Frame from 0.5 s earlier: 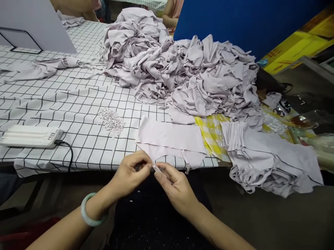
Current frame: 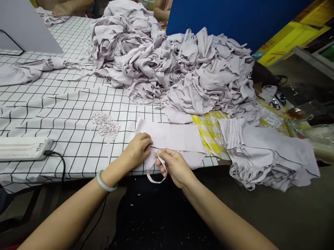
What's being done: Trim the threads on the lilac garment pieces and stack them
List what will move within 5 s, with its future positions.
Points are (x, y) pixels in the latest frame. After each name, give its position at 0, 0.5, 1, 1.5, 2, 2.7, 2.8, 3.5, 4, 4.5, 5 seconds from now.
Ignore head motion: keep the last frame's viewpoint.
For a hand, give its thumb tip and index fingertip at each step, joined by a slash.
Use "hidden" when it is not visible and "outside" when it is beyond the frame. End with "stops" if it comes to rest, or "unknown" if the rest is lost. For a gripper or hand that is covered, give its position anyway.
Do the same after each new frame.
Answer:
left hand: (148, 145)/(153, 146) (147, 142)/(151, 145) (148, 141)/(150, 145) (148, 141)/(150, 144) (148, 141)/(150, 144) (149, 140)/(150, 143) (149, 140)/(150, 143) (150, 140)/(150, 144) (150, 145)/(153, 146) (141, 120)/(138, 122) (145, 125)/(139, 123)
right hand: (156, 149)/(156, 156) (154, 142)/(153, 146) (153, 141)/(153, 145) (153, 140)/(153, 144) (153, 141)/(153, 145) (154, 138)/(154, 145) (154, 138)/(153, 144) (152, 139)/(152, 145) (154, 151)/(153, 160) (197, 132)/(198, 134) (201, 132)/(200, 131)

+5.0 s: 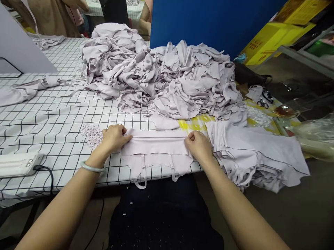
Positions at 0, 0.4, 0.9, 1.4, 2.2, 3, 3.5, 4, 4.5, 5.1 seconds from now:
lilac garment piece with straps: (157, 147) (156, 147) (143, 146) (199, 163) (240, 137) (245, 140) (243, 140) (243, 143) (240, 141) (242, 141)
left hand: (132, 135)/(127, 133) (129, 135)/(122, 129) (134, 132)/(125, 131) (205, 160)/(181, 140) (245, 122)/(229, 115) (231, 132)/(225, 135) (234, 126)/(230, 126) (234, 127)/(230, 129) (225, 123)/(222, 125) (242, 139)/(241, 128)
right hand: (187, 137)/(187, 137) (183, 138)/(186, 132) (179, 131)/(181, 129) outside/(325, 157) (297, 132)/(293, 130) (297, 141)/(303, 138) (292, 141)/(296, 141) (292, 142)/(294, 141) (297, 142)/(300, 141) (276, 136)/(274, 130)

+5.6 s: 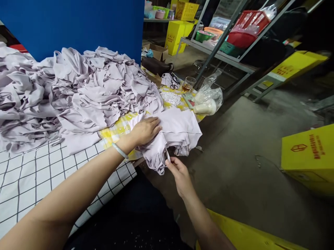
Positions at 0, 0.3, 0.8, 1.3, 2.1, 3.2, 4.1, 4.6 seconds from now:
lilac garment piece with straps: (82, 142) (82, 142) (82, 142) (82, 142) (77, 145) (53, 184) (79, 173) (56, 198)
left hand: (160, 126)/(160, 120) (160, 129)/(160, 120) (184, 130)/(185, 123) (186, 135)/(187, 125) (92, 141)/(97, 134) outside (55, 197)/(58, 188) (31, 215)/(38, 205)
right hand: (169, 161)/(168, 161) (170, 175)/(172, 176) (187, 149)/(188, 148) (218, 156)/(209, 163) (105, 135)/(107, 134) (66, 149)/(62, 150) (87, 178)/(86, 171) (43, 200)/(26, 206)

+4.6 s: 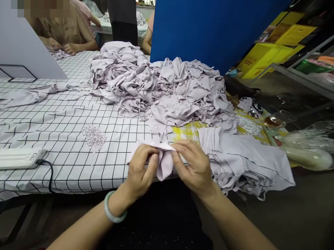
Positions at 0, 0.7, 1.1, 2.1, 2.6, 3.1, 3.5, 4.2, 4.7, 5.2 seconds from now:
lilac garment piece with straps: (161, 154) (155, 155) (147, 153) (151, 186) outside (154, 147) (152, 144) (152, 155) (145, 158) (150, 158)
left hand: (158, 157)/(163, 152) (130, 143)/(122, 143) (163, 159)/(170, 156) (158, 161)/(158, 143) unknown
right hand: (174, 152)/(168, 149) (190, 142)/(184, 134) (175, 140)/(171, 138) (166, 188)/(168, 163) outside/(197, 242) (168, 149)/(169, 148) (164, 145)/(164, 144) (215, 201)/(208, 198) (176, 154)/(172, 149) (180, 152)/(181, 156)

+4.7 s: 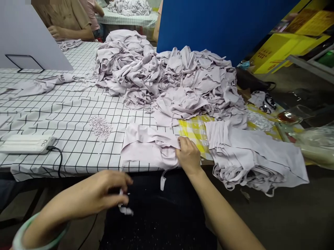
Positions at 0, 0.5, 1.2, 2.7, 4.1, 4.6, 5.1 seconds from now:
lilac garment piece with straps: (150, 147) (155, 148) (157, 149) (157, 147) (157, 146) (155, 142) (155, 142)
left hand: (131, 184)/(133, 182) (131, 142)/(131, 139) (135, 139)/(133, 138) (128, 144)/(132, 133) (184, 173)/(187, 173) (182, 156)/(186, 158) (179, 162)/(176, 166)
right hand: (181, 146)/(177, 141) (186, 143)/(187, 147) (182, 149)/(183, 142) (181, 132)/(185, 134) (219, 157)/(212, 152) (195, 136)/(187, 132) (179, 167)/(175, 162)

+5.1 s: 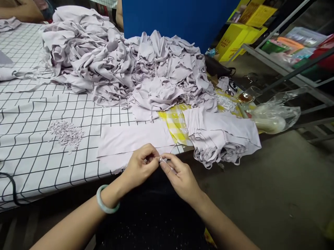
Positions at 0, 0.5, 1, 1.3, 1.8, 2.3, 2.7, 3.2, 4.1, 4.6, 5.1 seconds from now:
lilac garment piece with straps: (133, 142) (133, 141) (132, 139) (131, 139) (132, 140) (136, 142) (138, 147) (129, 150) (122, 148) (132, 144) (134, 141)
left hand: (160, 158)/(158, 163) (146, 145)/(151, 146) (148, 143)/(149, 145) (148, 142)/(149, 144) (148, 142)/(151, 144) (153, 144)/(156, 133) (107, 167)/(118, 167) (117, 180)/(121, 180) (105, 165)/(108, 166) (117, 157)/(123, 156) (119, 149)/(122, 152)
right hand: (161, 163)/(157, 159) (155, 148)/(156, 155) (154, 141)/(155, 144) (154, 140)/(154, 145) (152, 142)/(153, 148) (170, 175)/(171, 170) (116, 185)/(115, 180) (123, 197)/(118, 194) (102, 168)/(103, 175) (125, 161)/(125, 168) (124, 150)/(123, 154)

